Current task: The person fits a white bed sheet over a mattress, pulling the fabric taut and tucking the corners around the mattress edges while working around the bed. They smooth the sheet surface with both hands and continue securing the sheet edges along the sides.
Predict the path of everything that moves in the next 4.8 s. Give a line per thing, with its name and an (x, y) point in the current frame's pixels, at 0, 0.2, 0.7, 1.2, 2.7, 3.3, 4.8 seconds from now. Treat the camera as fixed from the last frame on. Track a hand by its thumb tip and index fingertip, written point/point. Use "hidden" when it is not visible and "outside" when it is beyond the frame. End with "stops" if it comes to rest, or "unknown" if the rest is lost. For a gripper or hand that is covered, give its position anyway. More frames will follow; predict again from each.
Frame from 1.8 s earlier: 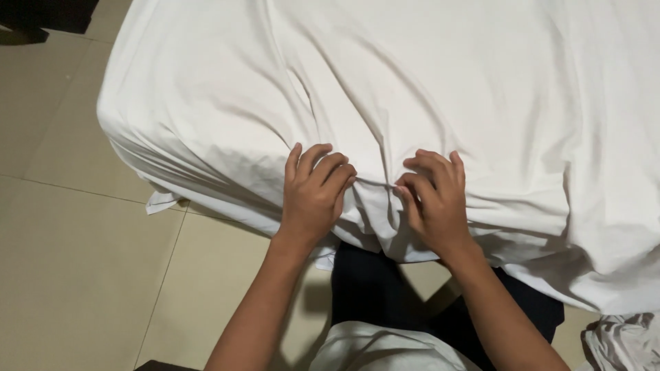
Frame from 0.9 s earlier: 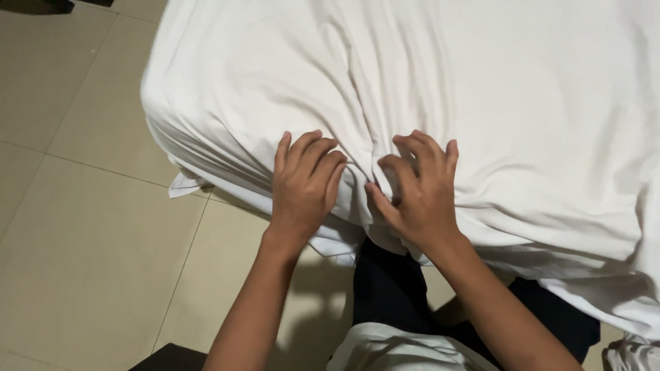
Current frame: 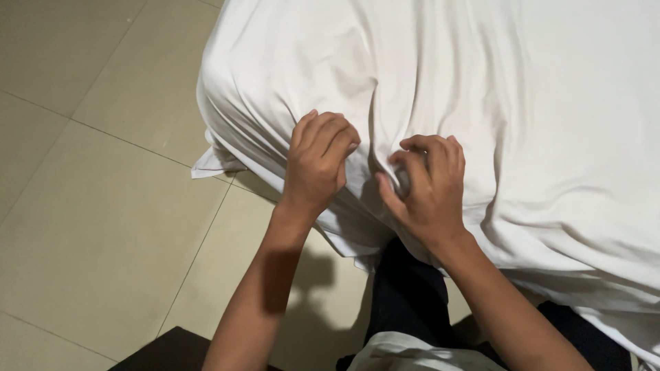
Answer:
white bed sheet: (464, 113) (461, 113) (439, 105) (451, 102) (602, 135) outside outside
left hand: (351, 142)/(353, 139) (342, 143)/(340, 132) (327, 142)/(326, 136) (343, 166)/(338, 144) (609, 254)/(618, 224) outside outside
right hand: (381, 180)/(397, 156) (380, 172)/(388, 166) (361, 151)/(368, 133) (376, 170)/(376, 161) outside outside outside

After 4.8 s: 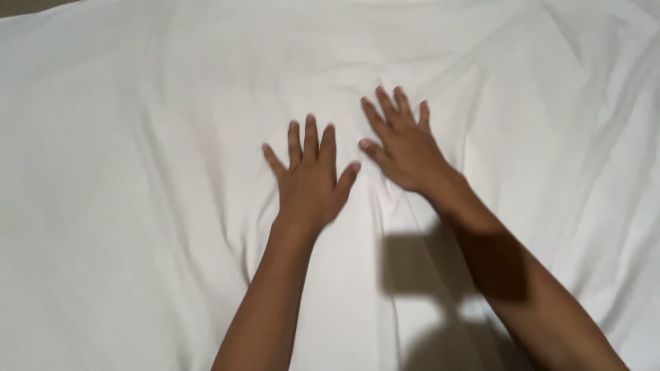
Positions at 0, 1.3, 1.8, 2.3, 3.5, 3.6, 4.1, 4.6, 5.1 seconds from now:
white bed sheet: (330, 196) (346, 147) (359, 142) (354, 142) (399, 157) (398, 157) (403, 164) (436, 163) (466, 174)
left hand: (357, 165)/(327, 127) (408, 212)/(372, 168) (414, 131)/(386, 93) (393, 137)/(368, 111) (441, 218)/(425, 201) (449, 220)/(427, 198) (443, 222)/(436, 216) (514, 240)/(511, 234) (548, 266)/(552, 249)
right hand: (361, 141)/(367, 99) (436, 212)/(432, 162) (415, 115)/(414, 76) (407, 125)/(403, 86) (455, 188)/(451, 188) (459, 183)/(453, 184) (485, 183)/(482, 176) (533, 218)/(541, 214) (610, 248)/(622, 245)

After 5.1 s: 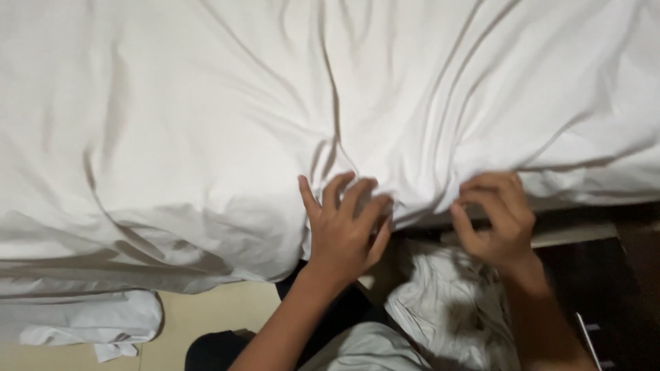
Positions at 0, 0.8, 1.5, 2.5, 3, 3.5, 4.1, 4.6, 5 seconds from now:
white bed sheet: (299, 118) (326, 96) (327, 105) (321, 106) (320, 115) (320, 115) (323, 120) (343, 109) (335, 111)
left hand: (386, 223)/(385, 203) (411, 168)/(426, 147) (472, 214)/(468, 203) (452, 183)/(457, 160) (432, 205)/(424, 180) (421, 202)/(419, 193) (444, 211)/(441, 186) (483, 189)/(486, 169) (490, 223)/(491, 215)
right hand: (453, 204)/(461, 201) (460, 184)/(469, 182) (495, 185)/(504, 186) (516, 180)/(513, 183) (478, 188)/(479, 164) (497, 183)/(509, 171) (512, 183)/(515, 177) (527, 175)/(531, 169) (545, 217)/(546, 211)

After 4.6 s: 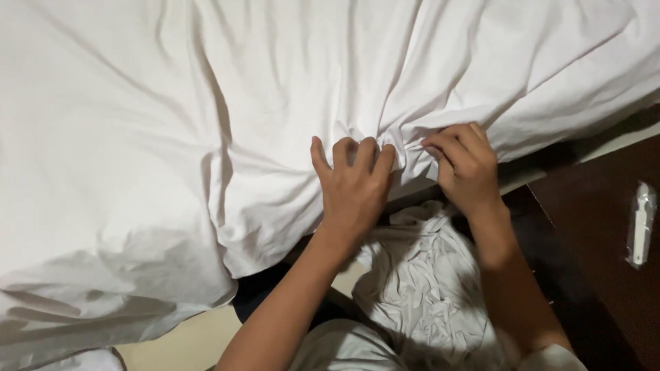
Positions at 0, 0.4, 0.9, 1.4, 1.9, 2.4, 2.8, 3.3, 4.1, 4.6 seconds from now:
white bed sheet: (237, 118) (237, 121) (225, 134) (199, 142) (171, 147) (116, 171) (104, 181) (75, 189) (72, 184) (110, 176)
left hand: (392, 168)/(388, 149) (406, 200)/(404, 191) (310, 208)/(309, 187) (265, 203)/(256, 198) (220, 230)/(209, 210) (176, 223)/(168, 218) (169, 241)/(163, 235) (123, 246)/(105, 233) (131, 243)/(112, 241) (217, 253)/(195, 247)
right hand: (430, 147)/(429, 141) (464, 181)/(462, 176) (381, 195)/(388, 184) (333, 184)/(338, 177) (312, 195)/(313, 178) (232, 205)/(232, 195) (263, 216)/(262, 210) (200, 231)/(188, 213) (181, 227)/(176, 221) (260, 250)/(254, 231)

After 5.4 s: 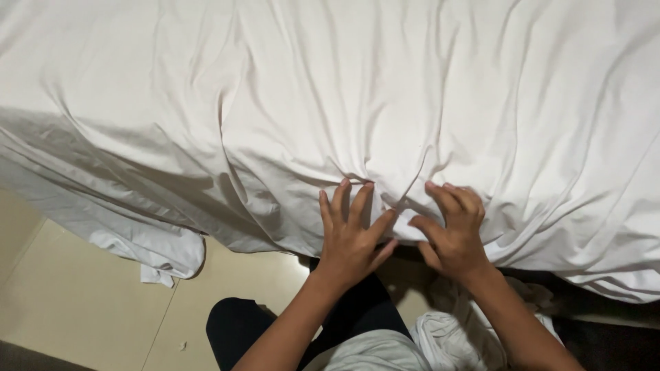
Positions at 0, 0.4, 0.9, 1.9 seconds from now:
white bed sheet: (345, 118) (344, 118) (318, 113) (316, 111)
left hand: (393, 244)/(392, 214) (383, 241)/(379, 206) (333, 177)/(332, 167) (348, 180)/(348, 173)
right hand: (420, 235)/(415, 217) (418, 247)/(419, 229) (390, 190)/(399, 172) (396, 182)/(401, 176)

